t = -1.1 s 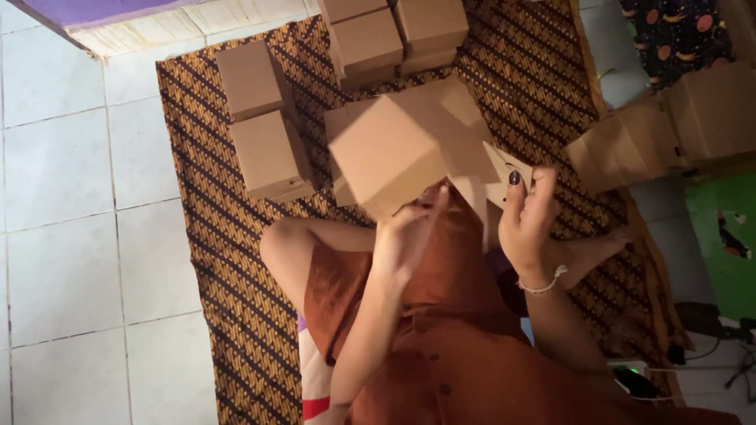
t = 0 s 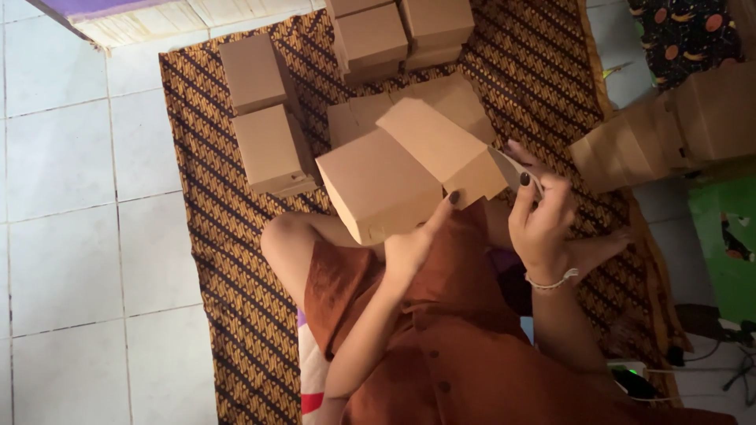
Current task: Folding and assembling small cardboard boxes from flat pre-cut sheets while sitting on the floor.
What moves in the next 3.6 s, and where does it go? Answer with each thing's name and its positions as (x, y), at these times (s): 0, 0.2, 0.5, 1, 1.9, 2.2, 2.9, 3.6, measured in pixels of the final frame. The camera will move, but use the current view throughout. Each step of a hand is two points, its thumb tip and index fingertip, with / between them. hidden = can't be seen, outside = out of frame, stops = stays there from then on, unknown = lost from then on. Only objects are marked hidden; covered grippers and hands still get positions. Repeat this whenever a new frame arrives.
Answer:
partly folded brown cardboard box: (408, 175) (408, 180) (413, 181) (410, 180) (412, 180) (414, 179) (420, 178) (426, 151)
left hand: (462, 203)/(430, 197) (458, 207)/(428, 190) (454, 197)/(439, 179) (447, 197)/(444, 174) (473, 187)/(458, 180) (477, 187)/(458, 179) (480, 183)/(459, 175) (424, 225)/(440, 209)
right hand: (523, 168)/(520, 171) (529, 161)/(525, 170) (520, 156)/(521, 169) (488, 168)/(494, 178) (488, 168)/(492, 176) (487, 168)/(492, 176) (483, 168)/(492, 177) (500, 157)/(510, 157)

